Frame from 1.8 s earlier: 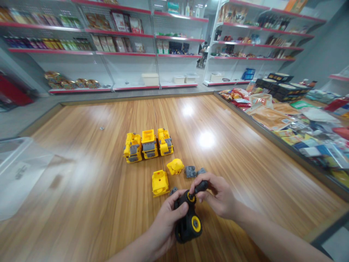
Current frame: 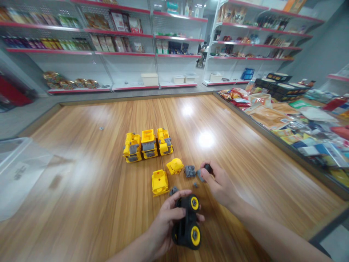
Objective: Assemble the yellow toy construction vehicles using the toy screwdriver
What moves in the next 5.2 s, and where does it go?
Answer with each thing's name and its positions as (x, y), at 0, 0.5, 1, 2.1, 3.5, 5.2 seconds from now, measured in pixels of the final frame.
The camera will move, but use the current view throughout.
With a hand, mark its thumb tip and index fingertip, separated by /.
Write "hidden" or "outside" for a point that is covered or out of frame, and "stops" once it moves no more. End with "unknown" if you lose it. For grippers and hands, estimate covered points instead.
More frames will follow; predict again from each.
black toy chassis with wheels: (187, 221) (185, 213) (193, 213) (178, 211) (194, 213) (194, 213)
black toy screwdriver: (208, 170) (202, 175) (200, 177) (204, 193) (201, 191) (201, 179)
left hand: (189, 212)/(190, 194) (180, 196)/(193, 200) (185, 212)/(190, 185) (186, 206)/(180, 183) (175, 219)/(166, 206) unknown
right hand: (203, 170)/(202, 171) (200, 177)/(196, 172) (198, 177)/(195, 176) (198, 220)/(187, 190) (192, 194)/(190, 190) (194, 181)/(191, 174)

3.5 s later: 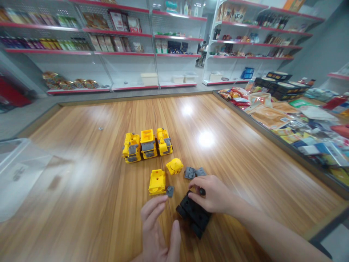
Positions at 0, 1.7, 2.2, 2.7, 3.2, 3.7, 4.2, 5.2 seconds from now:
black toy screwdriver: (201, 191) (201, 179) (204, 177) (213, 169) (209, 175) (211, 174) (213, 171) (216, 176)
yellow toy truck bed: (158, 182) hidden (162, 184) (162, 185) (151, 174) stops
yellow toy truck cab: (175, 166) (175, 166) (175, 166) (175, 166) (175, 166) (179, 166) (179, 166) (180, 159)
gray toy cab insert: (189, 173) (189, 173) (190, 171) (204, 164) (198, 169) (200, 169) (203, 164) (203, 166)
small yellow rounded toy part: hidden hidden hidden hidden hidden hidden (184, 182) (195, 181)
right hand: (192, 194)/(190, 190) (194, 181)/(190, 174) (195, 177)/(192, 170) (205, 169)/(202, 158) (201, 175)/(197, 166) (202, 174)/(198, 164) (204, 170)/(200, 160) (204, 173)/(202, 162)

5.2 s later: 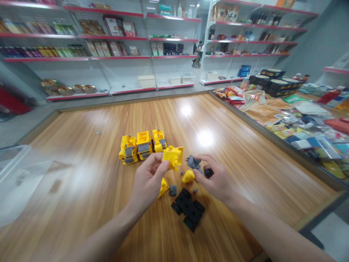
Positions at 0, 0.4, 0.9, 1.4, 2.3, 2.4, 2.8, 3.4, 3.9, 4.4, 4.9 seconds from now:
black toy screwdriver: (208, 172) (206, 179) (204, 181) (199, 182) (198, 184) (199, 184) (201, 185) (203, 186) (199, 186) (200, 185) (202, 185)
yellow toy truck cab: (172, 158) (169, 179) (171, 175) (176, 177) (173, 174) (174, 174) (174, 175) (172, 177) (174, 179) (178, 184) (179, 184)
gray toy cab insert: (194, 163) (191, 172) (187, 173) (185, 176) (182, 176) (182, 176) (181, 176) (187, 178) stops
left hand: (168, 163)/(172, 164) (160, 184)/(165, 178) (165, 181)/(169, 174) (175, 190)/(174, 187) (172, 186)/(172, 180) (172, 186)/(173, 177) (173, 185)/(174, 174) (171, 186)/(175, 176) (174, 188)/(177, 179) (178, 197)/(182, 186) (178, 197)/(182, 186)
right hand: (197, 171)/(195, 160) (194, 179)/(191, 167) (190, 181)/(189, 167) (185, 187)/(190, 182) (187, 186)/(186, 181) (187, 186)/(186, 181) (190, 185)/(187, 183) (193, 185)/(189, 179) (190, 185)/(187, 183) (191, 184)/(186, 180) (192, 181)/(191, 180)

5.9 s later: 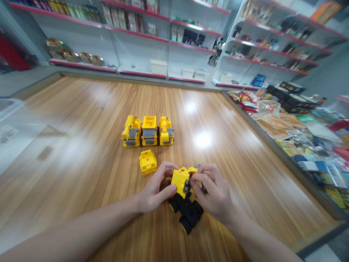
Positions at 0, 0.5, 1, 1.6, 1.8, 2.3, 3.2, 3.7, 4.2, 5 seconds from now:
black toy screwdriver: (204, 189) hidden hidden (199, 187) (198, 188) (203, 186) (202, 190) (199, 191) (211, 181) hidden
yellow toy truck cab: (182, 180) (179, 179) (179, 177) (182, 176) (182, 178) (182, 172) (176, 173) (179, 177) (170, 170) (167, 162)
gray toy cab insert: (187, 187) hidden hidden (184, 181) (185, 183) (187, 175) (185, 178) (182, 181) (169, 170) (165, 164)
left hand: (177, 186)/(180, 171) (180, 190)/(183, 169) (181, 190)/(181, 168) (179, 185)/(180, 169) (180, 188)/(181, 172) (180, 181)/(182, 172) (173, 171)/(177, 177) (177, 177)/(182, 167) (175, 169)/(176, 161) (169, 160)/(170, 158)
right hand: (197, 181)/(195, 181) (192, 180)/(189, 179) (191, 180)/(189, 180) (184, 181)/(189, 168) (183, 184)/(186, 181) (190, 178)/(191, 174) (189, 184)/(188, 178) (187, 184)/(185, 178) (198, 177)/(198, 178) (178, 195)/(171, 186)

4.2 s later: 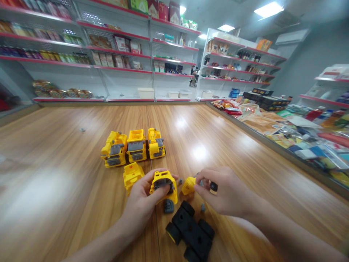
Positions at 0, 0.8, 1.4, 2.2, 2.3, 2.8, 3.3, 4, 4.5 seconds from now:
black toy screwdriver: (213, 186) hidden hidden (178, 204) (184, 222) (184, 222) (187, 213) (207, 194) (205, 200)
yellow toy truck cab: (164, 186) (158, 175) (159, 176) (163, 178) (163, 178) (163, 178) (164, 178) (166, 182) (171, 194)
gray toy cab insert: (162, 186) (156, 178) (159, 179) (163, 179) (163, 178) (163, 178) (165, 178) (167, 182) (176, 198)
small gray square plate: (168, 207) (168, 207) (169, 213) hidden hidden hidden hidden (185, 191) (179, 190)
left hand: (169, 183)/(169, 174) (160, 171)/(162, 170) (164, 176)/(161, 173) (168, 179)/(164, 172) (167, 180)/(164, 172) (168, 181)/(163, 174) (168, 181)/(164, 174) (171, 186)/(166, 177) (178, 202)/(172, 190)
right hand: (198, 187)/(198, 188) (178, 218)/(168, 207) (173, 221)/(167, 211) (180, 201)/(177, 201) (181, 200)/(176, 199) (193, 226)/(182, 219) (185, 220)/(184, 215) (192, 193)/(187, 194) (189, 198)/(186, 200)

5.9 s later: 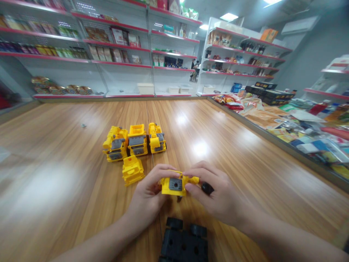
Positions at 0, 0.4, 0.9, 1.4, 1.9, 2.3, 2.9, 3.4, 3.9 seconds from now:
black toy screwdriver: (207, 188) (197, 198) (193, 205) (204, 197) (203, 195) (206, 175) (201, 188) (203, 189) (205, 193)
yellow toy truck cab: (174, 185) (164, 171) (170, 176) (175, 190) (177, 190) (179, 188) (180, 189) (179, 187) (176, 187)
small gray square plate: (175, 185) (163, 168) (170, 176) (178, 190) (179, 190) (181, 188) (181, 189) (181, 186) (178, 185)
small gray toy screw: (179, 199) (180, 196) hidden hidden hidden (181, 189) (181, 191) (181, 188) (179, 187)
left hand: (174, 187)/(179, 178) (169, 173)/(166, 166) (172, 179)/(172, 173) (177, 191)/(184, 186) (176, 190)/(185, 186) (174, 190)/(185, 183) (175, 191)/(186, 184) (173, 191)/(184, 183) (171, 190)/(182, 183)
right hand: (190, 186)/(184, 179) (184, 197)/(181, 198) (184, 207)/(183, 209) (186, 198)/(184, 196) (187, 195)/(186, 195) (204, 182)/(195, 173) (195, 199)/(200, 183) (194, 193)/(195, 189) (196, 194)/(194, 199)

